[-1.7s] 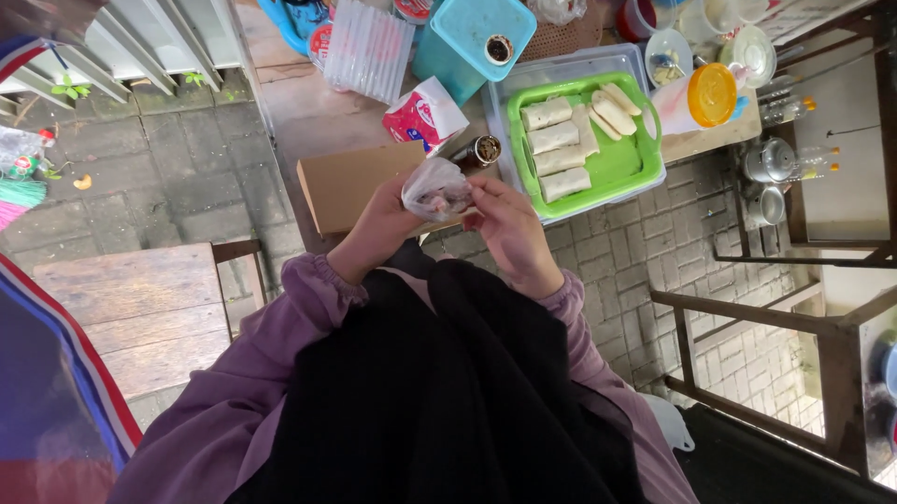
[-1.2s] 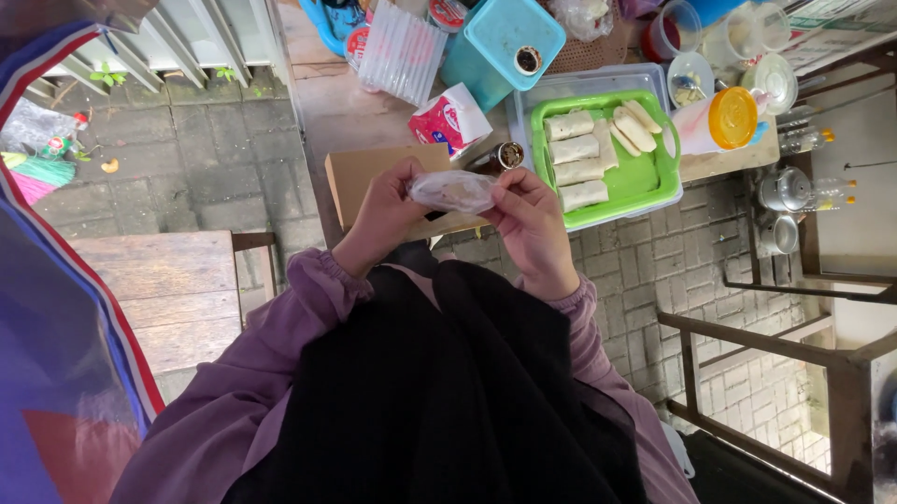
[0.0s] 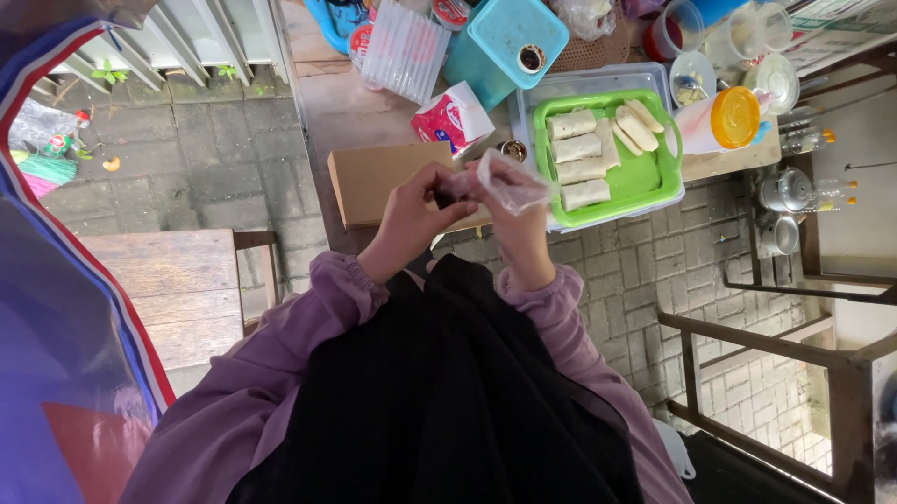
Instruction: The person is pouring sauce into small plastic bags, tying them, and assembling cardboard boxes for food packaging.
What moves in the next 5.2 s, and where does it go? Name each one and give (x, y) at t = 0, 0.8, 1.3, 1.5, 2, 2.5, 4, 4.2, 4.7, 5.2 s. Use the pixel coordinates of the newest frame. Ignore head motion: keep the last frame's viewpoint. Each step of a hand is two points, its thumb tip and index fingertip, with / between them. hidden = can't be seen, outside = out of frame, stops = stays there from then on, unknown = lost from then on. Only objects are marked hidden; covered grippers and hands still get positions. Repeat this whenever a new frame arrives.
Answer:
small clear plastic bag of dark sauce: (488, 183) (503, 124) (501, 133) (498, 135) (478, 134) (471, 114) (512, 222) (512, 253) (570, 275) (657, 281)
left hand: (473, 204)/(457, 185) (498, 170)/(490, 101) (488, 150)/(472, 181) (478, 150)/(469, 184) (485, 155)/(494, 177) (461, 117)/(468, 150) (504, 251)/(482, 256) (509, 262)/(492, 262) (562, 277)/(557, 273) (664, 271)/(659, 268)
right hand: (467, 179)/(470, 163) (484, 122)/(495, 127) (486, 131)/(497, 144) (477, 131)/(494, 129) (465, 140)/(483, 161) (461, 115)/(469, 124) (512, 244)/(516, 243) (527, 254)/(530, 259) (585, 277)/(589, 284) (639, 273)/(625, 267)

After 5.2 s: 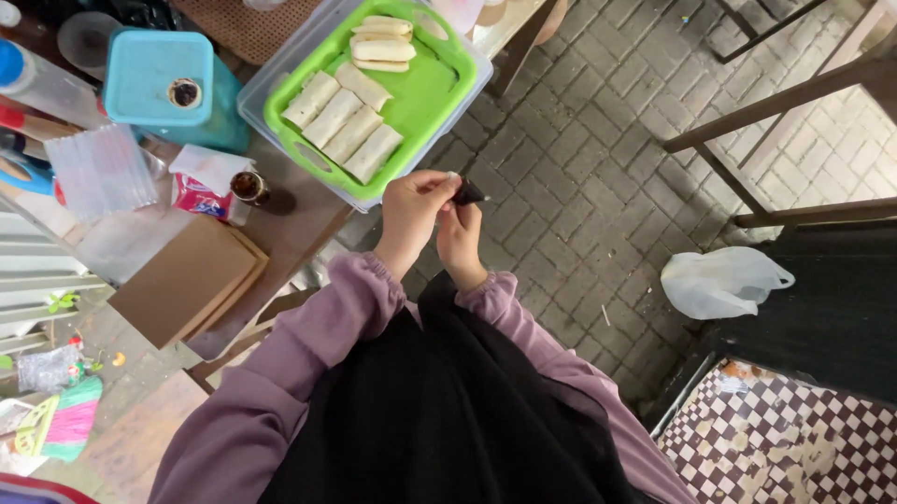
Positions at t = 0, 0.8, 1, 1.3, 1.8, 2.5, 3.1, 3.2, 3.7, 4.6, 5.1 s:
small clear plastic bag of dark sauce: (467, 192) (450, 189) (440, 189) (446, 186) (468, 196) (481, 237) (577, 239) (593, 229) (718, 211) (774, 6) outside
left hand: (458, 180)/(455, 179) (451, 184)/(447, 185) (442, 187)/(437, 187) (447, 189)/(448, 186) (479, 201)/(472, 199) (468, 233)/(464, 223) (572, 232)/(572, 227) (590, 223)/(590, 220) (712, 205)/(720, 200) outside outside
right hand: (445, 196)/(432, 199) (446, 200)/(449, 204) (443, 205)/(445, 208) (458, 193)/(453, 206) (484, 176)/(472, 197) (475, 237)/(472, 180) (586, 241)/(599, 208) (601, 244)/(619, 215) (727, 209)/(728, 197) (766, 11)/(776, 2) outside

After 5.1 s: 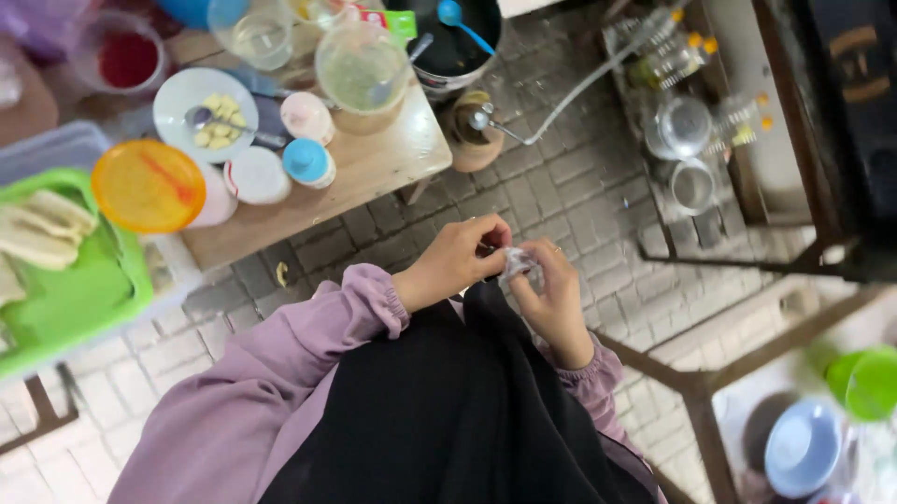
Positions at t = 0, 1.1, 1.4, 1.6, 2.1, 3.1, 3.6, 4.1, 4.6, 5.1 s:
small clear plastic bag of dark sauce: (513, 263) (455, 188) (412, 162) (412, 155) (439, 151) (741, 348) (775, 318) (831, 202) (869, 135) outside
left hand: (509, 256)/(506, 249) (454, 188)/(455, 175) (411, 156)/(416, 137) (409, 148)/(411, 138) (449, 168)/(449, 164) (741, 348)/(748, 345) (773, 323)/(774, 319) (828, 205)/(832, 202) (864, 142)/(871, 138) (896, 87)/(894, 83)
right hand: (513, 267)/(511, 257) (457, 178)/(469, 155) (426, 152)/(431, 127) (432, 152)/(437, 127) (458, 139)/(462, 134) (754, 347)/(754, 347) (781, 330)/(790, 325) (845, 207)/(839, 206) (876, 140)/(867, 144) outside

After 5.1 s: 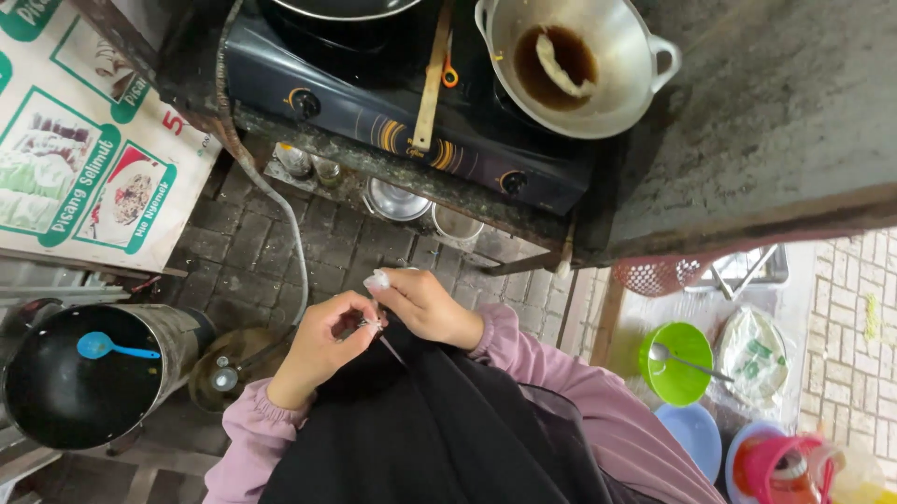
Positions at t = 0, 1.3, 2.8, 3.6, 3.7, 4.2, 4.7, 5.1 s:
small clear plastic bag of dark sauce: (370, 301) (406, 192) (258, 267) (132, 387) (135, 378) (301, 312) (546, 367) (617, 438)
orange-handled scissors: (448, 67) (448, 67) (317, 194) (185, 364) (189, 363) (347, 336) (576, 412) (672, 486)
left hand: (380, 325)/(376, 320) (418, 197)/(419, 201) (252, 265)/(266, 260) (138, 380)/(137, 377) (142, 372)/(143, 369) (313, 315)/(313, 311) (550, 378)/(555, 353) (635, 442)/(631, 448)
right hand: (374, 283)/(376, 315) (440, 113)/(436, 113) (343, 215)/(318, 193) (211, 389)/(211, 366) (213, 389)/(215, 367) (338, 366)/(350, 350) (551, 434)/(553, 427) (654, 498)/(630, 487)

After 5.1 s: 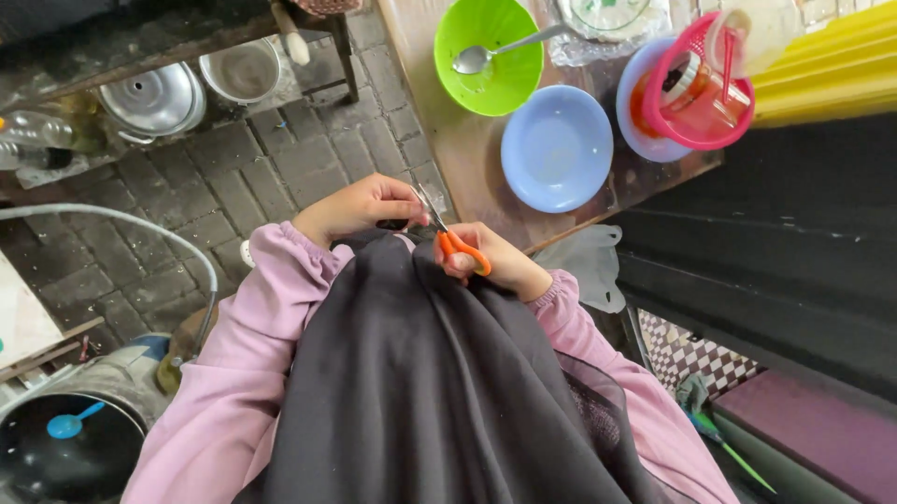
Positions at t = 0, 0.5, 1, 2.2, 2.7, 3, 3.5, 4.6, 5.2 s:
small clear plastic bag of dark sauce: (401, 221) (420, 218) (436, 215) (303, 195) outside outside outside outside outside
orange-handled scissors: (450, 238) (512, 241) (487, 211) hidden hidden hidden hidden hidden hidden
left hand: (421, 210)/(425, 218) (460, 243)/(455, 249) (460, 198)/(469, 180) (283, 182)/(294, 166) outside outside outside outside outside
right hand: (444, 262)/(439, 260) (500, 240)/(483, 244) (490, 225)/(502, 218) (324, 217)/(324, 176) outside outside outside outside outside

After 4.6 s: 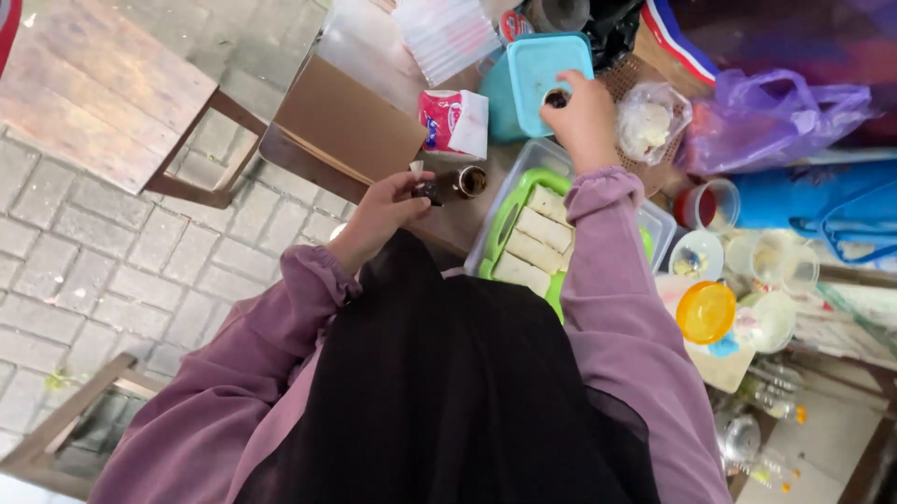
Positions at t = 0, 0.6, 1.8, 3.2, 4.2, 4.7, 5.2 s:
small clear plastic bag of dark sauce: (423, 188) (423, 202) hidden (433, 237) hidden hidden (259, 10)
small brown sauce bottle: (457, 183) (457, 183) (465, 192) (457, 261) (441, 32) outside hidden
white bottle cap: (556, 99) (489, 179) (479, 188) (484, 251) (453, 8) outside hidden
left hand: (427, 203)/(436, 177) (450, 209)/(438, 186) (471, 210)/(466, 170) (441, 287)/(428, 258) unknown
right hand: (550, 107)/(558, 74) (479, 196)/(501, 177) (472, 201)/(486, 173) (482, 257)/(477, 224) (631, 273)/(679, 238) (630, 275)/(676, 252) (399, 205)/(409, 161)

